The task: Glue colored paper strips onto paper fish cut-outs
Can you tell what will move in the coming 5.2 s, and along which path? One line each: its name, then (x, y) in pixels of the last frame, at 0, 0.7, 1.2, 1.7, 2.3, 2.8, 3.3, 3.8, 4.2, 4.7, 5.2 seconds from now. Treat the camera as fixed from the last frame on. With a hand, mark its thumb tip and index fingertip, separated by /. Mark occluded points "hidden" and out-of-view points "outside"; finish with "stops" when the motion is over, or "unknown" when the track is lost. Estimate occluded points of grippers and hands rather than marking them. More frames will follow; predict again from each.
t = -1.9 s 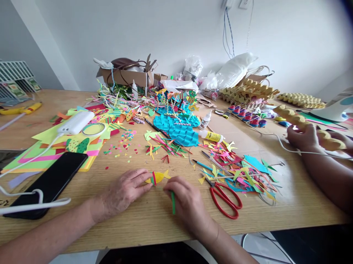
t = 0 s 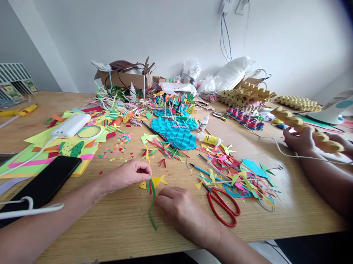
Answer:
green paper strip: (152, 205) (137, 220) (136, 220) (136, 220) (136, 220) (135, 219) (136, 219) (148, 200) (167, 194) (162, 207) (157, 203)
left hand: (153, 178)/(149, 182) (136, 189)/(131, 196) (137, 189)/(132, 196) (137, 188)/(132, 195) (137, 187)/(132, 194) (137, 187)/(131, 194) (136, 188)/(132, 194) (139, 183)/(134, 188) (159, 177)/(151, 180) (158, 177)/(153, 181) (153, 174)/(151, 179)
right hand: (163, 201)/(160, 207) (157, 174)/(152, 177) (155, 175)/(152, 178) (156, 176)/(154, 177) (155, 175)/(153, 177) (154, 176)/(153, 177) (165, 169)/(163, 173) (198, 174)/(190, 174) (175, 190)/(166, 181) (162, 196)/(158, 197) (160, 195)/(156, 199)

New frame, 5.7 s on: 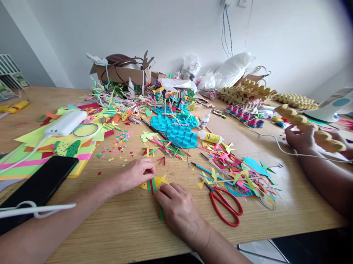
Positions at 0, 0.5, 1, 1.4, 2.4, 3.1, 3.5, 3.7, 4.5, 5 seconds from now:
green paper strip: (159, 202) (159, 202) (158, 202) (158, 202) (157, 199) (159, 206) (159, 207) (159, 208) (159, 210) (159, 210)
left hand: (152, 174)/(151, 179) (151, 174)/(151, 178) (152, 174)/(151, 177) (151, 174)/(151, 178) (145, 175)/(154, 182) (143, 208)/(161, 200) (146, 208)/(161, 203) (146, 208)/(160, 203) (148, 212)/(160, 204) (149, 214)/(160, 205)
right hand: (160, 198)/(158, 201) (160, 198)/(158, 201) (160, 198)/(158, 201) (160, 198)/(158, 201) (177, 195)/(164, 196) (157, 175)/(153, 179) (157, 174)/(153, 178) (157, 173)/(153, 176) (157, 180)/(154, 182) (158, 181)/(155, 183)

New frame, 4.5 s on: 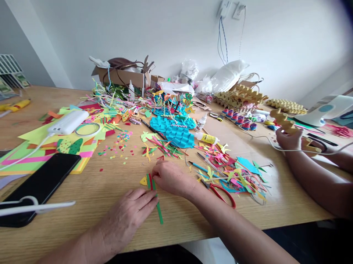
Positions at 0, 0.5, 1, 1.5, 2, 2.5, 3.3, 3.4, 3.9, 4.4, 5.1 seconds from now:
left hand: (148, 204)/(159, 199) (149, 206)/(159, 200) (152, 209)/(161, 204) (135, 183)/(154, 185) (145, 152)/(151, 154) (142, 154)/(149, 156) (136, 148)/(143, 149) (136, 148)/(143, 149) (143, 148)/(146, 147) (163, 143)/(163, 147) (159, 143)/(156, 147)
right hand: (156, 177)/(153, 179) (157, 177)/(154, 180) (159, 173)/(156, 176) (181, 182)/(177, 185) (178, 161)/(177, 166) (172, 154)/(171, 159) (159, 150)/(161, 146) (160, 149)/(162, 146) (165, 144)/(163, 146) (166, 147)/(165, 149) (169, 144)/(168, 146)

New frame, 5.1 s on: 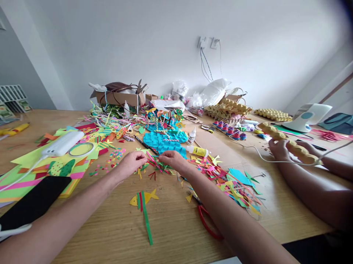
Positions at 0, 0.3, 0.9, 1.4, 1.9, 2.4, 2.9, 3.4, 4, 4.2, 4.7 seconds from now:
short red paper strip: hidden hidden hidden hidden hidden hidden (151, 177) (151, 188) (146, 198) stops
left hand: (149, 160)/(146, 164) (149, 161)/(146, 164) (147, 162)/(143, 165) (146, 163)/(142, 167) (143, 164)/(139, 168) (144, 164)/(139, 168) (153, 172)/(146, 177) (153, 183)/(149, 184) (146, 191)/(145, 193) stops
right hand: (160, 160)/(159, 162) (159, 163)/(157, 150) (159, 167)/(157, 146) (158, 157)/(164, 156) (157, 168)/(154, 149) (162, 158)/(158, 154) (156, 181)/(153, 182) (154, 191)/(155, 194) (151, 204)/(152, 209) stops

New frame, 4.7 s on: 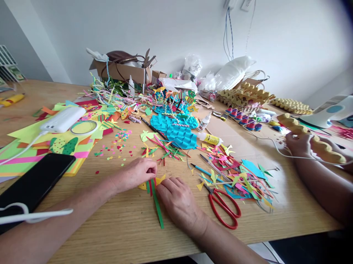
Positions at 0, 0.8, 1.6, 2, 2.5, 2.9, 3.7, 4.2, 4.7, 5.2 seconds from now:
left hand: (154, 175)/(153, 177) (154, 174)/(153, 178) (153, 174)/(153, 177) (152, 174)/(154, 177) (146, 178)/(153, 185) (145, 198)/(158, 194) (146, 199)/(158, 195) (130, 191)/(148, 192) (144, 193)/(153, 191) (148, 195)/(153, 192)
right hand: (158, 191)/(160, 195) (158, 190)/(159, 195) (159, 193)/(159, 197) (159, 194)/(159, 198) (168, 182)/(164, 187) (160, 180)/(156, 186) (158, 175)/(157, 180) (165, 188)/(159, 188) (157, 203)/(158, 207) (161, 198)/(159, 203)

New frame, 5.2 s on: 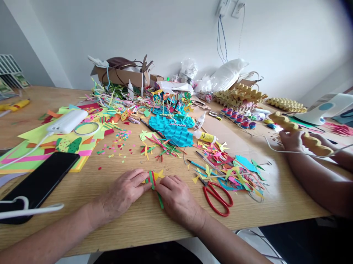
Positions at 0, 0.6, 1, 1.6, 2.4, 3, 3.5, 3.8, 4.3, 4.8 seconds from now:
green paper strip: (159, 198) (173, 179) (170, 205) (159, 188) (156, 178) (156, 178) (156, 178) (156, 178) (157, 184) (157, 184)
left hand: (146, 187)/(151, 185) (143, 187)/(152, 185) (159, 184)/(156, 200) (163, 180)/(155, 182) (155, 168)/(154, 171) (154, 169)/(153, 172) (155, 168)/(153, 172) (154, 168)/(155, 170) (155, 167)/(155, 171) (151, 191)/(160, 192)
right hand: (158, 189)/(157, 194) (170, 178)/(167, 181) (168, 196)/(159, 194) (167, 195)/(162, 196) (160, 186)/(161, 188) (160, 187)/(161, 189) (160, 188)/(161, 189) (160, 188)/(160, 190) (169, 192)/(166, 196) (165, 175)/(158, 179)

